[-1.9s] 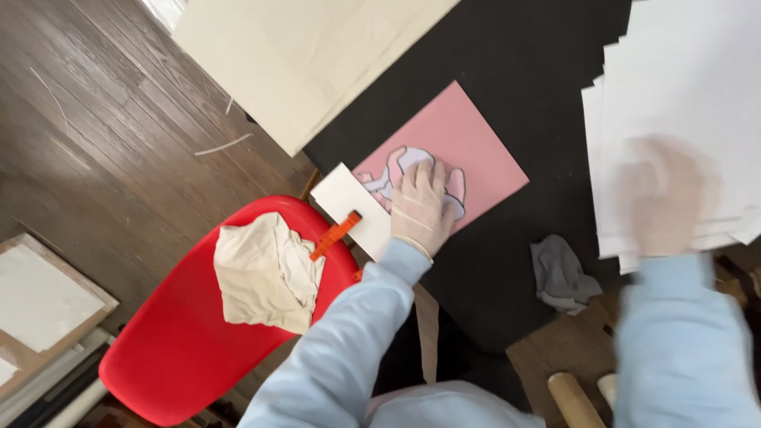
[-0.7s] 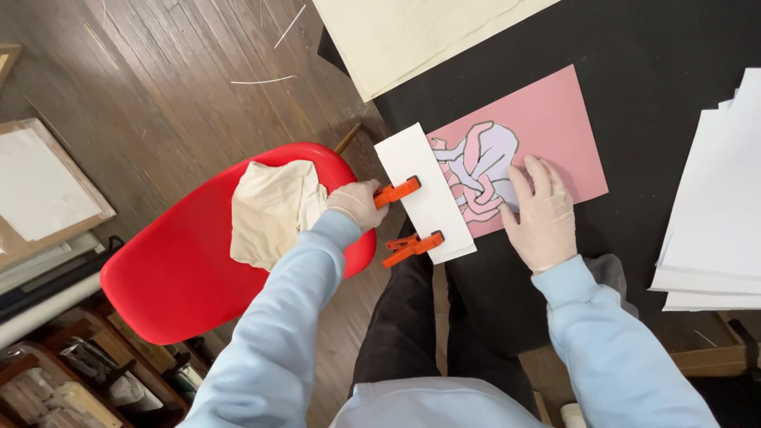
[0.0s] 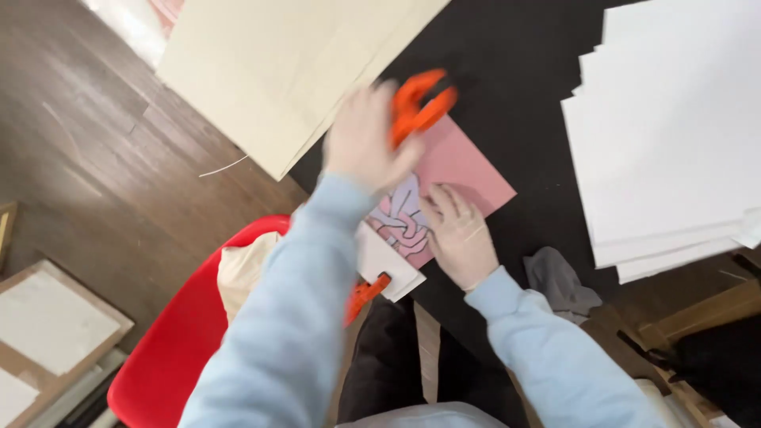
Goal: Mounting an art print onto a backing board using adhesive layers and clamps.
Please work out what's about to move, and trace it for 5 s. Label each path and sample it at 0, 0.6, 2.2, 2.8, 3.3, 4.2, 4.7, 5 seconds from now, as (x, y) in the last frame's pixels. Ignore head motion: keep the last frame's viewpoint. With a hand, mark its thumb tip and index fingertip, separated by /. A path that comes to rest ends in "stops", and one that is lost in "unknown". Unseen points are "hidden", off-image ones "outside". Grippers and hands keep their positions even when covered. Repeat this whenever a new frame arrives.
orange spring clamp: (417, 106) (525, 36) stops
pair of white board strips: (383, 258) (383, 258) (383, 258) (365, 238) (364, 236) (334, 260) (452, 180) (642, 255)
left hand: (413, 138)/(392, 87) (391, 226)/(353, 204) outside/(508, 0) (342, 258)/(348, 249) (356, 257)/(362, 247) (327, 281)/(332, 270) (406, 258)/(407, 242) (621, 268)/(626, 253)

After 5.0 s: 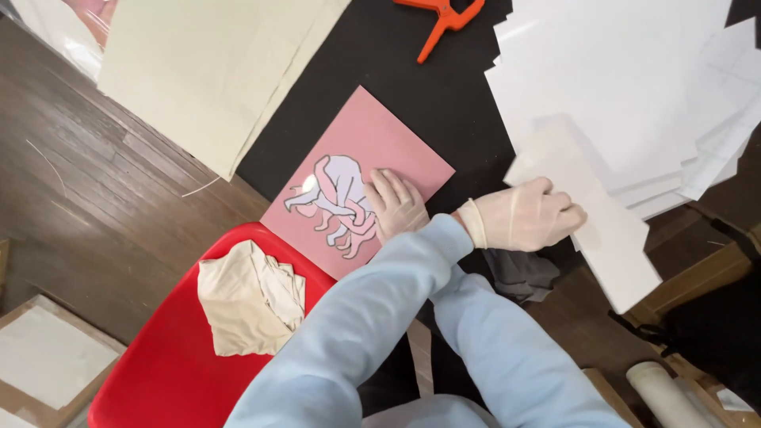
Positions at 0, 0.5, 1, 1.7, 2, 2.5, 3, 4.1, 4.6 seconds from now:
pair of white board strips: (585, 212) (555, 180) stops
pink art print: (357, 184) (357, 184) (367, 181) (351, 196) (333, 187) (428, 104) (463, 85) (451, 87) (437, 84)
white grid-printed release liner sheet: hidden hidden hidden (60, 310) (60, 310) (60, 310) (96, 234) (85, 224) (106, 214)
left hand: (562, 228)/(565, 212) (462, 233)/(454, 209) (348, 253)/(321, 245) (323, 264)/(330, 252) (319, 244)/(343, 230) (392, 145)/(399, 139) (406, 119)/(415, 119) (407, 128)/(405, 137) (386, 141)/(383, 146)
right hand: (375, 209)/(366, 183) (366, 229)/(357, 194) (357, 236)/(343, 210) (322, 281)/(326, 247) (345, 264)/(348, 245) (481, 122)/(490, 116) (512, 99)/(530, 86) (498, 106)/(507, 96) (489, 103)/(494, 98)

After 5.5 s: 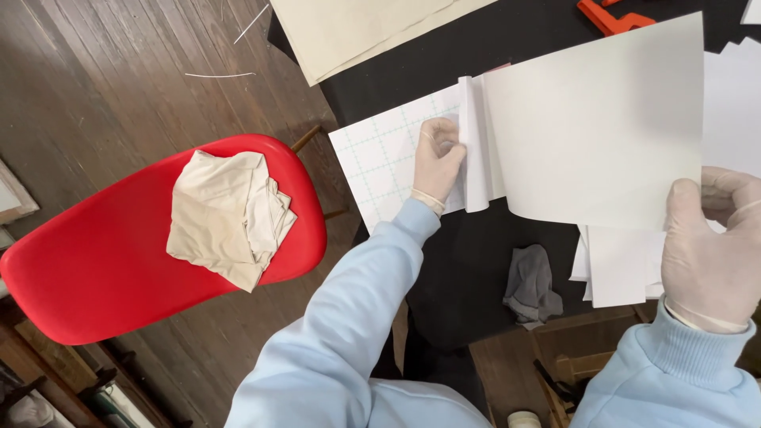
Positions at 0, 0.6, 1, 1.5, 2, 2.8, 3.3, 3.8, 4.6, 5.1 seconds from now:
pink art print: (598, 131) (602, 126) (597, 127) (597, 125) (604, 125) (612, 130) (608, 139) (607, 142) stops
white grid-printed release liner sheet: (407, 155) (409, 153) (423, 156) (414, 158) (409, 162) (406, 164) (399, 166) (401, 160) (406, 172) (407, 172)
left hand: (459, 148)/(454, 130) (466, 150)/(446, 135) (444, 158)/(430, 164) (423, 161)/(413, 157) (425, 164)/(410, 175) (412, 168)/(388, 143) (426, 173)/(413, 171) (409, 177)/(397, 187) (385, 191)/(375, 199) (382, 190)/(347, 161)
right hand: (685, 188)/(693, 184) (687, 184)/(694, 179) (680, 182)/(691, 177) (679, 182)/(686, 177) (682, 180)/(687, 179) (691, 185)/(691, 181) (686, 188)/(687, 185) (680, 195)/(685, 195) (676, 198)/(685, 194) (678, 202)/(682, 198)

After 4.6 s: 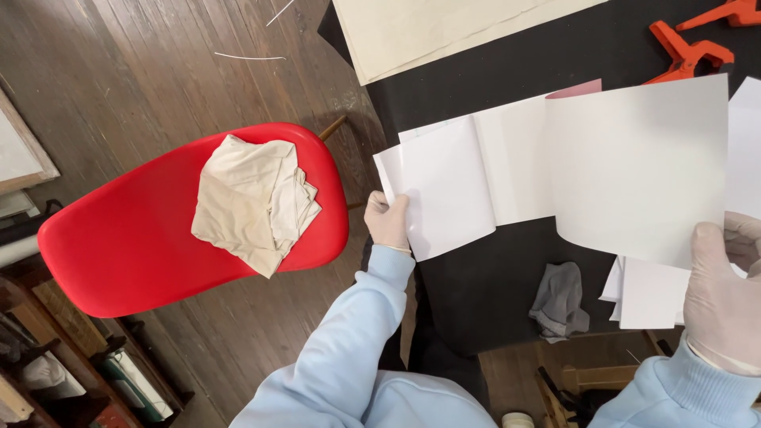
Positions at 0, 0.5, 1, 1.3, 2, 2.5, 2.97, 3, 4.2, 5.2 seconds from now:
pink art print: (640, 171) (639, 174) (636, 178) (635, 178) (630, 178) (635, 175) (634, 177) (634, 176) (632, 164) (610, 165)
white grid-printed release liner sheet: (441, 188) (441, 189) (442, 189) (444, 186) (445, 203) (444, 193) (430, 202) (430, 200) (430, 195) (419, 209)
left hand: (403, 196)/(393, 204) (402, 197)/(369, 165) (424, 182)/(397, 172) (422, 180)/(396, 140) (431, 170)/(413, 159) (414, 170)/(402, 172) (398, 174)/(396, 154) (397, 175)/(397, 147) (420, 174)/(400, 160) (403, 176)/(391, 171)
right hand: (707, 231)/(716, 227) (708, 235)/(712, 230) (702, 234)/(708, 231) (701, 239)/(704, 234) (698, 234)/(706, 230) (703, 232)/(710, 228) (702, 232)/(706, 232) (702, 232)/(705, 232) (702, 219)/(705, 221) (678, 216)/(681, 212)

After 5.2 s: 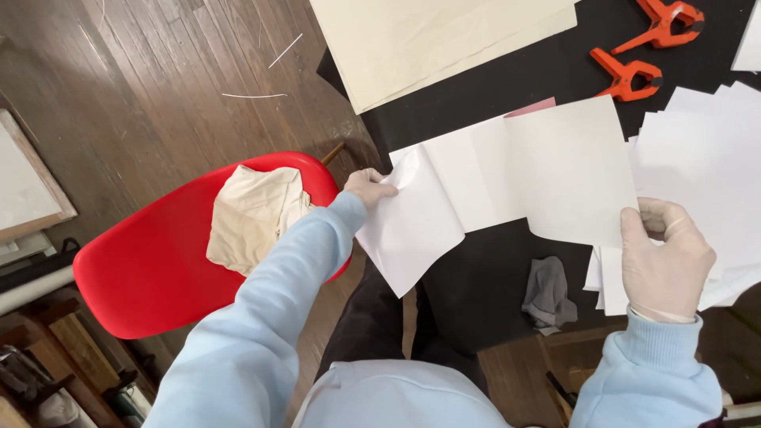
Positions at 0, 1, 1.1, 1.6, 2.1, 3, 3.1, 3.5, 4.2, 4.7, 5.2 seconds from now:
white grid-printed release liner sheet: (410, 221) (409, 223) (409, 221) (411, 238) (423, 223) (411, 239) (411, 237) (412, 238) (412, 230) (405, 251) (394, 273)
left hand: (394, 191)/(384, 187) (383, 212)/(387, 159) (386, 214)/(392, 168) (401, 193)/(390, 178) (400, 199)/(390, 199) (383, 204)/(388, 192) (380, 205)/(388, 190) (380, 207)/(383, 194) (383, 233)/(375, 229) (372, 261)/(368, 256) (364, 291)/(358, 286)

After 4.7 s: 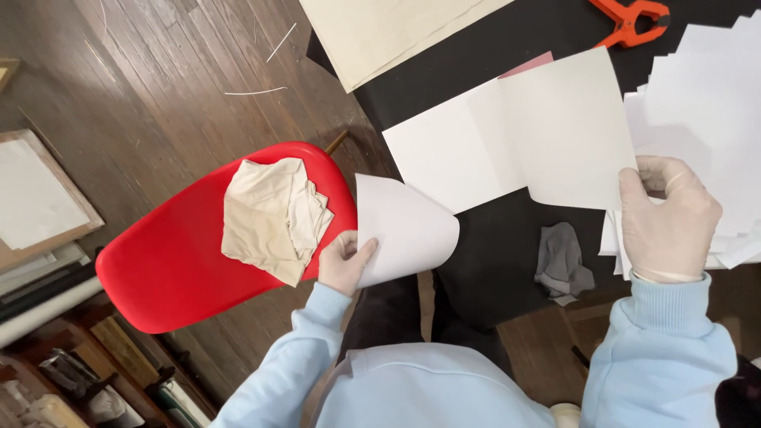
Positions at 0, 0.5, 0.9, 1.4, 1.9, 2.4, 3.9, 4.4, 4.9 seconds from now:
pink art print: (567, 131) (561, 135) (563, 135) (564, 131) (539, 91) (508, 41) (557, 95) (543, 112) (535, 136)
white grid-printed release liner sheet: (403, 231) (393, 253) (388, 260) (375, 292) outside (589, 109) outside stops
left hand: (374, 243)/(370, 240) (366, 273)/(361, 269) (366, 287)/(360, 281) (343, 307)/(341, 296) outside (570, 36)/(575, 7) (409, 57)/(409, 99) (480, 166)/(476, 167) (463, 169)/(459, 174)
right hand: (631, 177)/(635, 172) (628, 176)/(631, 172) (630, 178)/(633, 172) (626, 175)/(629, 168) (562, 179)/(584, 162) (535, 172)/(560, 156) (525, 183)/(537, 174) (508, 201)/(523, 182) (501, 230)/(521, 205)

